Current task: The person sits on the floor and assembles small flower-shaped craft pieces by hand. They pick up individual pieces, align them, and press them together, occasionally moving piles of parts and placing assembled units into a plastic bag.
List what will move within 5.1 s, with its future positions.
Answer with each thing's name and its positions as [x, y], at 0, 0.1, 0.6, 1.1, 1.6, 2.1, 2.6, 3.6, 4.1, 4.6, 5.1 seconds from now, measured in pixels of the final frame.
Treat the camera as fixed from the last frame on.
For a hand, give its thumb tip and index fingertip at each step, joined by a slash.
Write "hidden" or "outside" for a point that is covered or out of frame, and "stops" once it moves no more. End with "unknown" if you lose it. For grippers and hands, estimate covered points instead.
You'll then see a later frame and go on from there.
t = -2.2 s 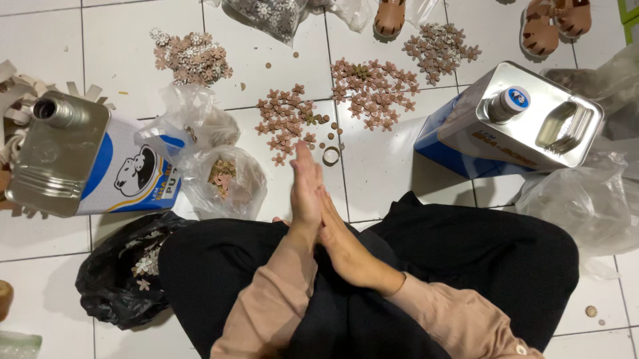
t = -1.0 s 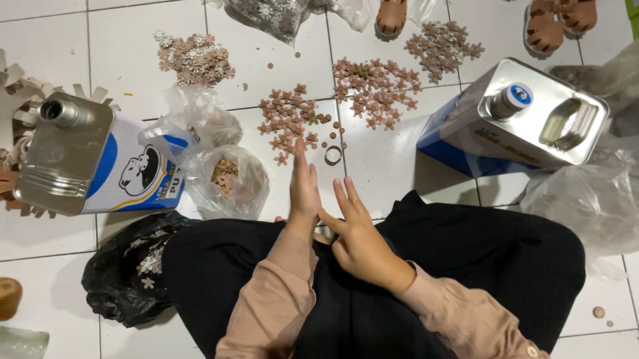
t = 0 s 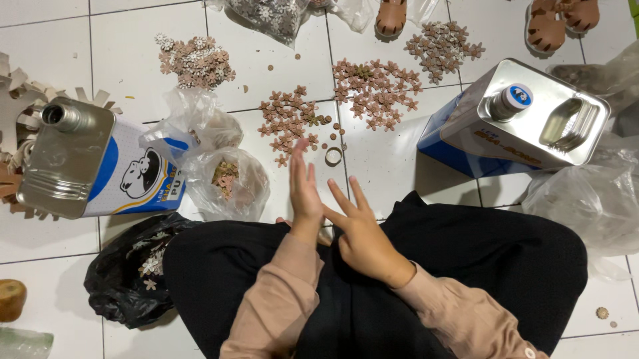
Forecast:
left hand: [299, 163]/[305, 143] [309, 159]/[316, 140] [298, 159]/[308, 142] [308, 162]/[318, 149] [304, 147]/[323, 135] [282, 150]/[296, 132] [295, 158]/[307, 144] [324, 166]/[338, 163] [308, 160]/[320, 150] [309, 159]/[321, 149] [319, 166]/[330, 160]
right hand: [350, 234]/[319, 204] [349, 229]/[320, 204] [332, 225]/[310, 195] [333, 236]/[314, 198] [342, 219]/[318, 188] [340, 227]/[315, 198] [346, 231]/[318, 199] [341, 226]/[320, 206] [333, 224]/[319, 196] [344, 229]/[325, 204] [349, 227]/[326, 208]

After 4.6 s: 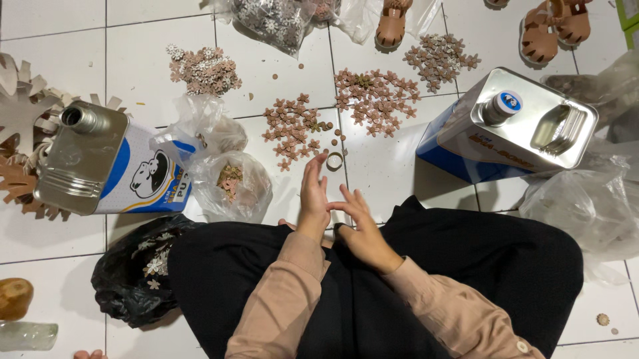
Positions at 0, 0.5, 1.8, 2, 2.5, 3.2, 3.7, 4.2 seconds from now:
small round metal cap: [334, 161] [334, 161] [334, 161] [334, 161] [337, 162] [400, 164] stops
left hand: [311, 164]/[323, 156] [320, 172]/[332, 166] [296, 162]/[301, 153] [293, 156]/[290, 153] [219, 153]/[236, 173] [227, 135]/[235, 132] [264, 137]/[271, 135] [267, 137]/[274, 136]
right hand: [345, 234]/[326, 209] [350, 232]/[327, 213] [330, 206]/[341, 203] [337, 192]/[343, 191] [335, 174]/[346, 148] [370, 162]/[372, 152] [351, 149]/[345, 129] [352, 146]/[341, 129]

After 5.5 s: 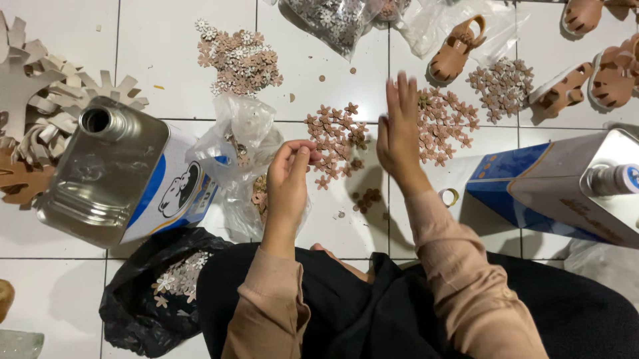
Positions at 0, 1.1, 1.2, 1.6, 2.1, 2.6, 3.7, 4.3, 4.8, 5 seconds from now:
smaller pile of pink flower pieces: [336, 142] [328, 155] [329, 156] [334, 150] [346, 146] [338, 153] [343, 151] [337, 147] stops
left hand: [306, 149]/[315, 147] [301, 157]/[311, 155] [288, 156]/[299, 155] [268, 160]/[278, 156] [263, 153]/[270, 149] [267, 151]/[275, 145] [266, 147]/[274, 144] [268, 147]/[276, 143] [269, 145]/[277, 141] [267, 142]/[274, 137]
right hand: [386, 116]/[389, 79] [324, 129]/[336, 102] [329, 130]/[340, 103] [310, 126]/[325, 91] [300, 146]/[292, 132] [347, 108]/[343, 81] [334, 137]/[338, 115] [349, 160]/[357, 131] [366, 213]/[357, 191] [364, 215]/[357, 197]

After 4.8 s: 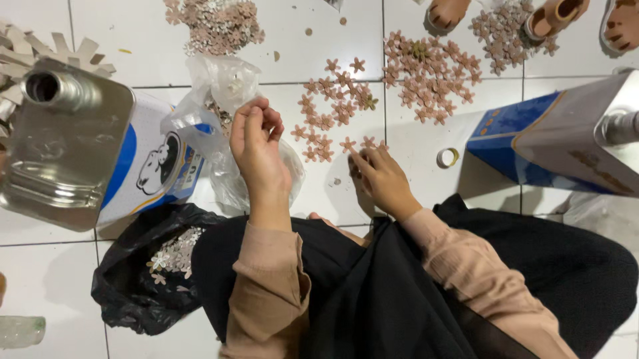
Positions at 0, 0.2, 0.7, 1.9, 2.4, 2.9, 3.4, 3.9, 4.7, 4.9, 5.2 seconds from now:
smaller pile of pink flower pieces: [334, 108] [334, 108] [334, 108] [334, 108] [320, 118] [332, 103] [316, 107] [316, 107] [336, 97] [335, 107] [342, 101]
left hand: [255, 111]/[264, 107] [253, 108]/[260, 102] [244, 109]/[250, 104] [259, 119]/[269, 114] [260, 120]/[270, 114] [264, 122]/[273, 116] [270, 121]/[278, 114] [265, 122]/[275, 116] [263, 120]/[273, 115] [259, 119]/[267, 111] [261, 118]/[269, 111]
right hand: [363, 179]/[352, 157] [361, 181]/[352, 163] [397, 174]/[397, 167] [340, 75]/[350, 42] [334, 77]/[341, 47] [292, 101]/[296, 63] outside [292, 28]/outside [282, 83]/[272, 54] [300, 72]/[291, 45] [302, 112]/[293, 86]

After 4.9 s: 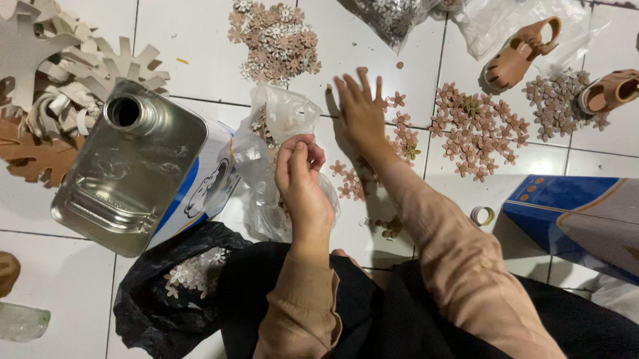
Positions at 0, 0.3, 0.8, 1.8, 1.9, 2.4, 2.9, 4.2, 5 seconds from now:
smaller pile of pink flower pieces: [379, 150] [387, 145] [384, 140] [424, 129] [434, 135] [418, 138] stops
larger pile of pink flower pieces: [478, 129] [478, 129] [478, 129] [478, 130] [483, 128] [476, 130] [456, 132] [452, 121] [452, 121]
small brown child's sandal: [519, 54] [519, 54] [519, 54] [519, 54] [519, 54] [519, 54] [519, 54] [501, 61] hidden
left hand: [300, 146]/[309, 141] [302, 147]/[311, 141] [297, 140]/[306, 134] [284, 143]/[292, 139] [287, 144]/[293, 139] [279, 146]/[286, 139] [278, 145]/[285, 140] [280, 147]/[286, 142] [273, 149]/[279, 144]
right hand: [342, 101]/[338, 75] [337, 141]/[334, 115] [327, 178]/[321, 146] [375, 125]/[392, 94] [389, 129]/[407, 100] [446, 111]/[452, 97] [490, 127]/[503, 115] [461, 90]/[491, 63] [596, 40]/outside

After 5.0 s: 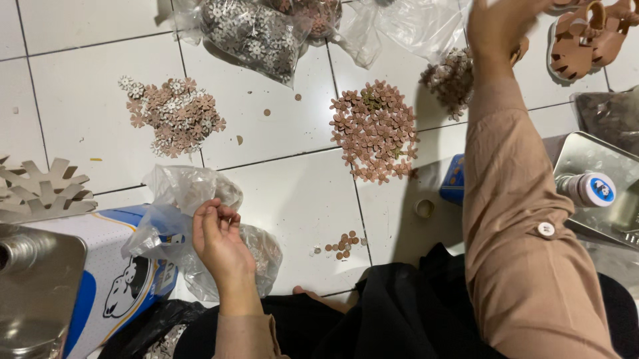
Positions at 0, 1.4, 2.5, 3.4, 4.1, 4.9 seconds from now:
larger pile of pink flower pieces: [379, 125] [379, 125] [379, 125] [379, 125] [371, 115] [374, 122]
pile of grey-brown flower pieces: [449, 80] [453, 80] [475, 108] [466, 123] stops
left hand: [211, 210]/[217, 203] [204, 211]/[211, 204] [201, 213]/[207, 209] [204, 208]/[210, 203] [215, 204]/[222, 198] [280, 182]/[276, 177]
right hand: [482, 9]/[525, 5] [470, 97]/[475, 77] [454, 76]/[459, 63] [455, 98]/[456, 93] [380, 124]/[397, 100] [467, 247]/[472, 241]

